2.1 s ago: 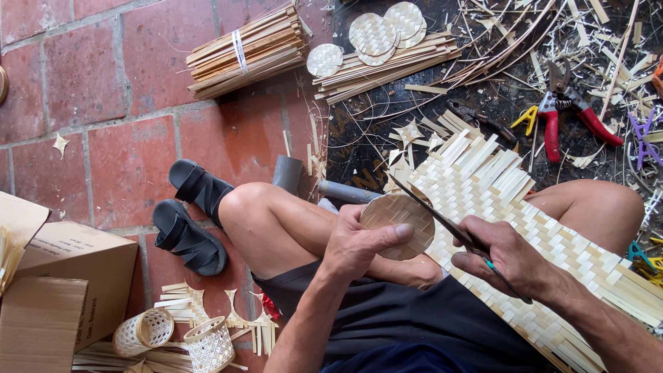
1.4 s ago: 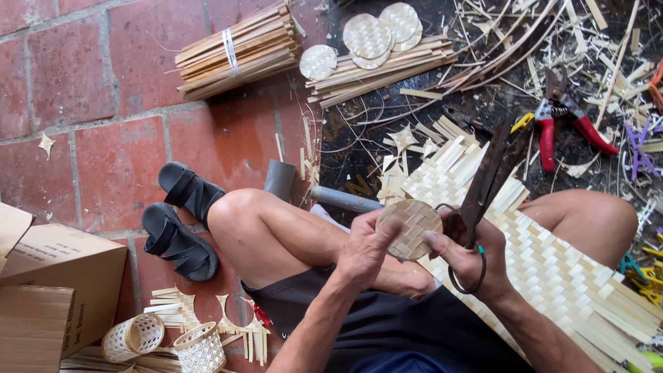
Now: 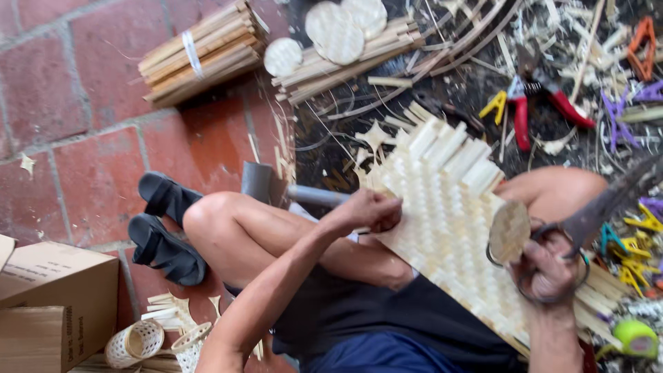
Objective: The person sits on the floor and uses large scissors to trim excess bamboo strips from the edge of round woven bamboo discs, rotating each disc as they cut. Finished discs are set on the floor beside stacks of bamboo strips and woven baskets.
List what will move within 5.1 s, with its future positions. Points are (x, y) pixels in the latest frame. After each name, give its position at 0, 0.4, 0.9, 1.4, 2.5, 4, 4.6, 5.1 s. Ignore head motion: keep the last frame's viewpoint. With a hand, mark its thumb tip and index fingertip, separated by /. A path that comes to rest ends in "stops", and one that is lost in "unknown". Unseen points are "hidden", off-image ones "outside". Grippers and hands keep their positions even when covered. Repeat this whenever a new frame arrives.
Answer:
large dark metal scissors: (582, 225) (584, 235) (478, 252) (453, 256) (439, 260) (452, 263) (443, 249) (442, 249)
woven bamboo mat with frayed edges: (466, 228) (470, 244) (493, 250) (493, 255) (491, 258) (493, 258) (429, 99) (433, 120)
round woven bamboo template disc: (509, 232) (499, 238) (439, 272) (432, 281) (429, 281) (430, 285) (405, 197) (417, 208)
left hand: (399, 200)/(388, 221) (394, 239)/(408, 235) (413, 266)/(426, 269) (409, 273)/(420, 274) (413, 272)/(408, 282) (428, 277)/(410, 290) (380, 216)/(384, 229) (396, 220)/(413, 228)
right hand: (530, 248)/(522, 235) (527, 258)/(524, 239) (465, 276)/(478, 263) (454, 285)/(474, 278) (450, 289)/(467, 281) (449, 286)/(474, 280) (431, 290)/(419, 238) (425, 278)/(418, 246)

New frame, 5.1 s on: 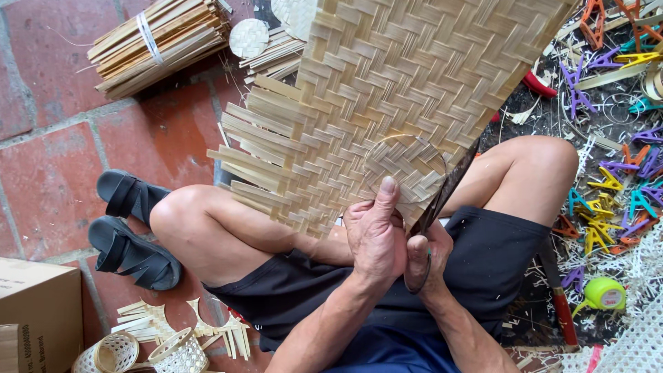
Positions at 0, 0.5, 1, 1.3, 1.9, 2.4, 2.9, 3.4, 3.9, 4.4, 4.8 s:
large dark metal scissors: (431, 212) (438, 213) (438, 217) (435, 219) (430, 221) stops
woven bamboo mat with frayed edges: (414, 83) (428, 87) (439, 95) (443, 105) (442, 114) (441, 132) (441, 145) (441, 154) (445, 156) (442, 154) (438, 156)
round woven bamboo template disc: (406, 170) (404, 178) (398, 187) (394, 192) (390, 197) (388, 202) (388, 208) (386, 210) (383, 211) (381, 217) (381, 220)
left hand: (387, 184)/(403, 190) (384, 194)/(390, 183) (380, 198)/(384, 182) (376, 201)/(381, 189) (369, 205)/(376, 197) (370, 205)/(379, 204) (372, 209)/(380, 207) (370, 211)/(375, 208) (368, 209)/(370, 209) (365, 213)/(356, 224) (364, 212)/(365, 216)
right hand: (418, 240)/(406, 215) (427, 239)/(411, 231) (427, 243)/(414, 228) (426, 245)/(411, 234) (423, 244)/(412, 240) (420, 246)/(411, 238) (425, 250)/(416, 246) (434, 254)/(418, 246) (430, 254)/(417, 246) (460, 263)/(417, 242) (453, 261)/(422, 244)

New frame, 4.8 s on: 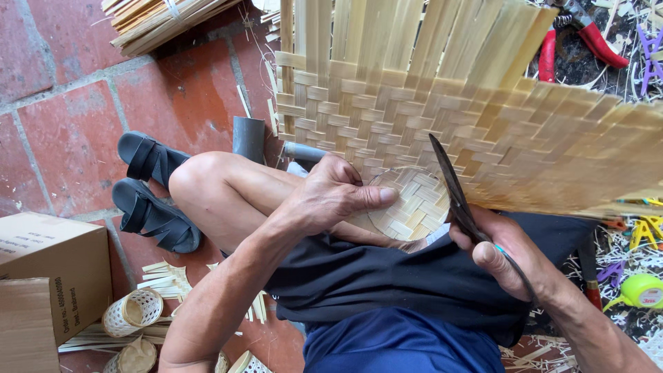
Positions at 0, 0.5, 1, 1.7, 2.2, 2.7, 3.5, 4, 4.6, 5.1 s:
large dark metal scissors: (461, 210) (460, 201) (461, 198) (458, 197) (514, 183) (456, 111) (513, 85) (426, 160) (442, 141) (457, 135)
woven bamboo mat with frayed edges: (482, 135) (475, 127) (465, 120) (453, 123) (422, 92) (425, 77) outside outside (578, 3) outside
round woven bamboo template disc: (408, 204) (396, 201) (394, 206) (382, 212) (350, 171) (390, 179) (358, 80) (318, 59) (377, 102) (394, 90)
left hand: (391, 194)/(390, 198) (379, 190)/(377, 194) (378, 197)/(340, 212) (372, 202)/(360, 212) (336, 160)/(316, 176) (373, 174)/(378, 171) (368, 93)/(377, 88) (330, 69)/(325, 50) (390, 109)/(399, 95) (407, 101)/(418, 87)
right hand: (488, 255)/(449, 230) (484, 239)/(455, 214) (483, 234)/(464, 212) (471, 231)/(489, 223) (529, 226)/(528, 192) (419, 180)/(434, 163) (379, 111)/(406, 107) (400, 192)/(397, 160) (411, 178)/(418, 173) (424, 175)/(416, 155)

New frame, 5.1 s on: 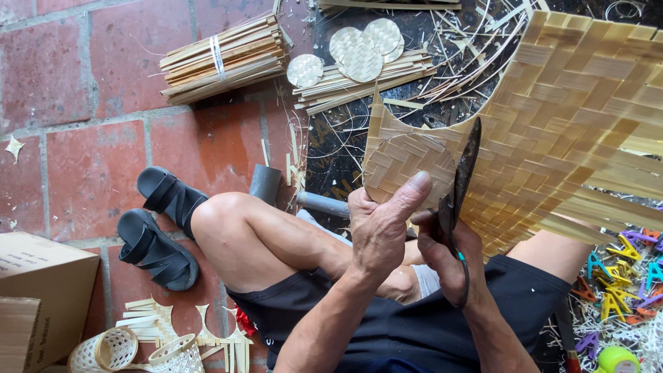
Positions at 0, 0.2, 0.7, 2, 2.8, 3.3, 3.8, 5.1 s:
large dark metal scissors: (452, 210) (461, 208) (518, 233) (540, 280) (588, 316) (612, 342) (620, 353) outside
woven bamboo mat with frayed edges: (554, 130) (573, 147) (624, 219) (596, 293) (612, 314) (595, 325) (599, 319) (620, 324)
round woven bamboo template disc: (409, 173) (417, 175) (482, 196) (530, 241) (578, 271) (591, 303) (603, 324) (631, 369)
left hand: (420, 182)/(427, 173) (427, 182)/(433, 171) (486, 211)/(494, 193) (528, 255)/(536, 239) (578, 291)/(579, 274) (589, 324)/(591, 306) (601, 348)/(600, 330) outside/(578, 354)
right hand: (424, 240)/(417, 223) (432, 238)/(428, 227) (478, 270)/(471, 245) (507, 314)/(494, 283) (557, 354)/(549, 323) outside/(578, 346) outside/(596, 361) outside

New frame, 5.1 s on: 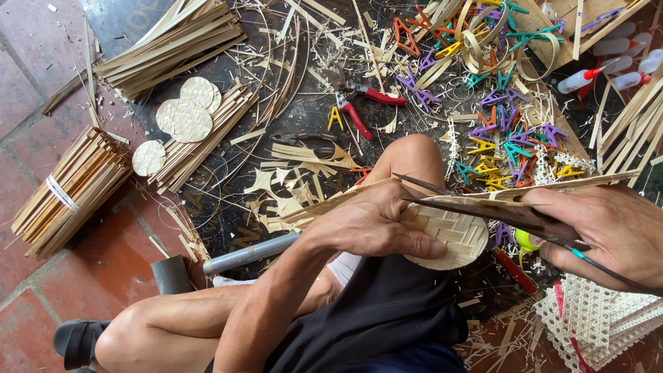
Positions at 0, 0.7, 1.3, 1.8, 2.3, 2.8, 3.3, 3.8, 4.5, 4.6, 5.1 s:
large dark metal scissors: (518, 216) (529, 219) (523, 216) (490, 209) (419, 171) (364, 162) (429, 184) (418, 205) (329, 217) (331, 217) (334, 222)
woven bamboo mat with frayed edges: (482, 195) (477, 180) (421, 142) stops
round woven bamboo template disc: (443, 235) (433, 243) (404, 238) (360, 210) (333, 200) (293, 229) (378, 236) (384, 258) stops
round woven bamboo disc: hidden hidden (427, 234) (380, 202) (340, 186) (245, 218) (197, 161) (187, 132) (229, 228) (227, 231) (227, 234)
left hand: (439, 256)/(418, 246) (435, 263)/(428, 228) (399, 259)/(397, 240) (363, 224)/(371, 206) (347, 209)/(341, 196) (234, 223)/(272, 196) (181, 168)/(218, 139) (217, 140)/(224, 127) (278, 226)/(284, 212) (275, 228)/(282, 211) (278, 229)/(286, 218)
right hand: (544, 250)/(529, 220) (553, 246)/(540, 226) (550, 244)/(541, 227) (505, 234)/(503, 222) (382, 200)/(384, 174) (349, 212)/(341, 195) (415, 226)/(417, 208) (420, 229)/(432, 214) (330, 248)/(328, 235) (332, 249)/(331, 236) (337, 252)/(329, 237)

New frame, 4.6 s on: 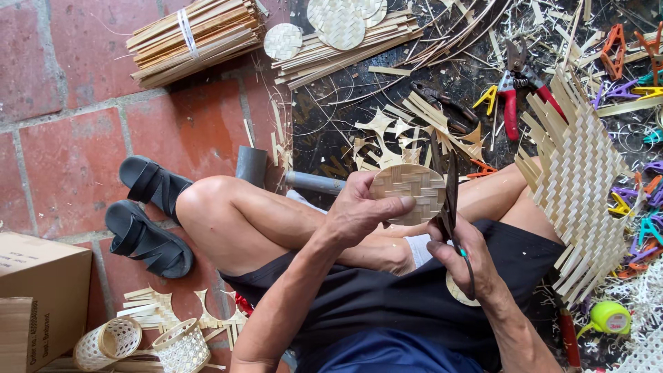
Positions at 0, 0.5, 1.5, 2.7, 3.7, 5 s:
large dark metal scissors: (449, 216) (448, 221) (510, 224) outside (614, 272) (561, 202)
woven bamboo mat with frayed edges: (579, 186) (579, 186) (579, 186) (571, 198) (475, 220) (515, 235)
round woven bamboo template disc: (466, 284) (466, 284) (466, 284) (577, 319) (528, 264) (491, 243)
round woven bamboo disc: (408, 194) (405, 198) (370, 156) (328, 25) stops
left hand: (407, 202)/(415, 186) (409, 204)/(414, 195) (302, 144)/(377, 133) (533, 197)/(527, 196) (444, 277)/(459, 266) (451, 229)/(470, 232)
right hand: (434, 246)/(435, 232) (438, 252)/(432, 232) (488, 244)/(493, 225) (605, 341)/(614, 331) (553, 277)/(566, 269) (518, 236)/(530, 221)

